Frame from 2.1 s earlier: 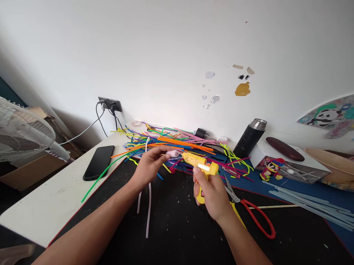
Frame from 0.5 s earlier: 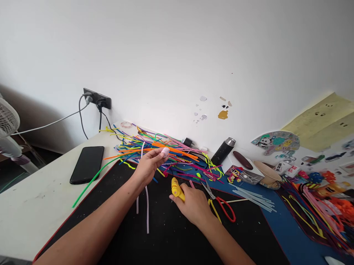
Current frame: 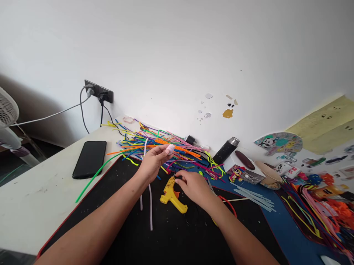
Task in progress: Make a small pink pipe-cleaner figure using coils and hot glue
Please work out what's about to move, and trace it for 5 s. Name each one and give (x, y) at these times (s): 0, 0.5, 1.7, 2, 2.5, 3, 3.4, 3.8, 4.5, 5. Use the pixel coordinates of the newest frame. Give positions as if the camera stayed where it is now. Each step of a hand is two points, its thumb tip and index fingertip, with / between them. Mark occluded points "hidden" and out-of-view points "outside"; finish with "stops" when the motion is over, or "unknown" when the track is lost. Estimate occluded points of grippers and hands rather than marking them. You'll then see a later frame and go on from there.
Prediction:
light pink pipe-cleaner coil: (170, 149) (171, 149) (182, 161) (187, 167) (188, 170) (189, 171) (189, 172) (188, 170) (189, 172) (189, 173)
magenta coiled pipe cleaner: hidden hidden (189, 169) (193, 174) (194, 173) (193, 173) (194, 174) (193, 171) (192, 171) (196, 190)
left hand: (171, 149)/(170, 147) (172, 149)/(171, 147) (184, 163)/(183, 160) (190, 170)/(188, 166) (190, 172)/(189, 169) (190, 173)/(191, 170) (191, 174)/(190, 170) (192, 172)/(190, 169) (191, 174)/(190, 170) (188, 176)/(193, 170)
right hand: (177, 179)/(175, 177) (172, 169)/(169, 172) (194, 163)/(192, 167) (198, 166)/(195, 171) (199, 167)/(196, 173) (198, 168)/(195, 173) (199, 168)/(195, 171) (199, 168)/(194, 168) (195, 170)/(191, 170) (194, 171)/(190, 171)

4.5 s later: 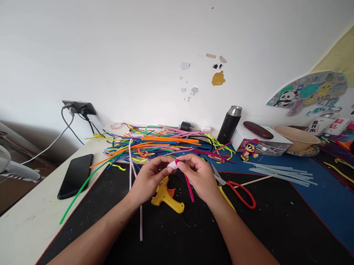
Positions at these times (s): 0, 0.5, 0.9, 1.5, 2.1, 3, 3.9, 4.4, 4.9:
magenta coiled pipe cleaner: (179, 163) (186, 185) (179, 166) (173, 159) (173, 160) (176, 163) (172, 162) (170, 163) (178, 165)
right hand: (178, 162)/(177, 162) (176, 163)/(176, 164) (177, 161)/(176, 161) (177, 164)/(178, 172) (175, 165)/(175, 170) (177, 164)/(174, 164) (178, 165)/(176, 171) (178, 166)/(176, 171) (174, 168)/(174, 160)

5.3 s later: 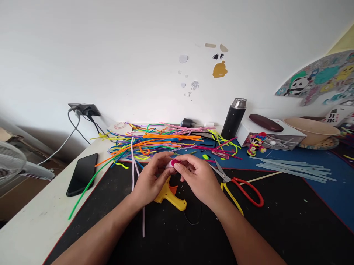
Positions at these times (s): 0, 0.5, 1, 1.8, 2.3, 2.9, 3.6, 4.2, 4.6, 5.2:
magenta coiled pipe cleaner: (175, 163) (175, 162) (175, 162) (174, 165) (172, 160) (171, 159) (171, 161) (172, 161) (172, 164) (182, 168)
left hand: (172, 168)/(173, 156) (172, 169)/(170, 154) (171, 170)/(168, 155) (170, 169)/(177, 164) (172, 164)/(173, 160) (172, 162)/(171, 159) (169, 162)/(172, 158) (168, 164)/(170, 154) (168, 165)/(171, 162) (173, 170)/(176, 169)
right hand: (175, 163)/(172, 163) (175, 163)/(172, 162) (174, 163)/(172, 161) (174, 162)/(173, 162) (177, 164)/(174, 166) (177, 165)/(173, 167) (176, 170)/(173, 168) (175, 171)/(173, 171) (175, 172)/(175, 176) (177, 167)/(178, 173)

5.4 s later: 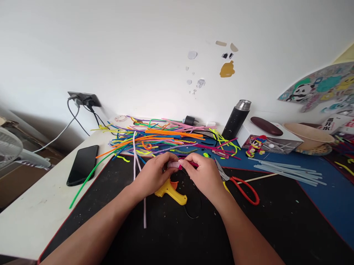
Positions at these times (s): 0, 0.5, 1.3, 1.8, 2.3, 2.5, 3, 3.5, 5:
light pink pipe-cleaner coil: (174, 165) (175, 168) (172, 163) (170, 157) (171, 158) (171, 157) (171, 160) hidden (171, 165)
magenta coiled pipe cleaner: (181, 166) (183, 169) (180, 161) (175, 154) (175, 155) (175, 155) (176, 158) (178, 160) hidden
left hand: (175, 167)/(177, 163) (178, 172)/(178, 164) (178, 166)/(177, 155) (175, 157)/(175, 152) (177, 158)/(175, 154) (177, 158)/(175, 154) (173, 161)/(178, 157) (174, 163)/(180, 159) (175, 167)/(180, 163)

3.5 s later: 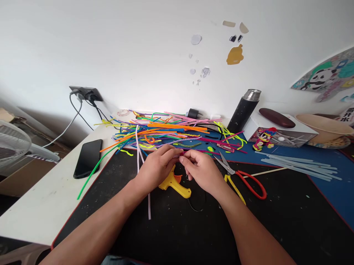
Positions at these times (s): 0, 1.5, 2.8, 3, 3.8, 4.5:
right hand: (180, 157)/(180, 163) (182, 156)/(182, 160) (180, 153)/(184, 156) stops

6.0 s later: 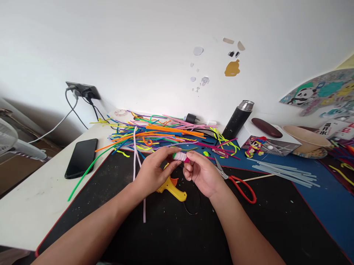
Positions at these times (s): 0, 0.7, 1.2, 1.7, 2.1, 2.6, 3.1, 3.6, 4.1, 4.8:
light pink pipe-cleaner coil: (180, 156) (180, 156) (181, 156) (180, 157) (181, 158) (180, 158) (177, 159) (172, 160) (170, 156) (173, 162)
magenta coiled pipe cleaner: (187, 160) (187, 160) (187, 160) (185, 160) (186, 160) (185, 161) (183, 161) (179, 161) (178, 155) (180, 159)
left hand: (179, 162)/(181, 152) (177, 161)/(182, 154) (176, 160)/(182, 151) (174, 159)/(180, 154) (175, 161)/(181, 153) (175, 161)/(181, 154) (179, 160)/(181, 157) (179, 162)/(178, 160) (174, 159)/(173, 155) (175, 164)/(177, 159)
right hand: (186, 153)/(190, 161) (185, 154)/(188, 161) (187, 153)/(189, 160) (184, 155)/(188, 159) (185, 154)/(190, 159) (184, 155)/(188, 160) (183, 155)/(186, 160) (178, 158)/(181, 159) (177, 156)/(178, 156) (178, 158)/(182, 159)

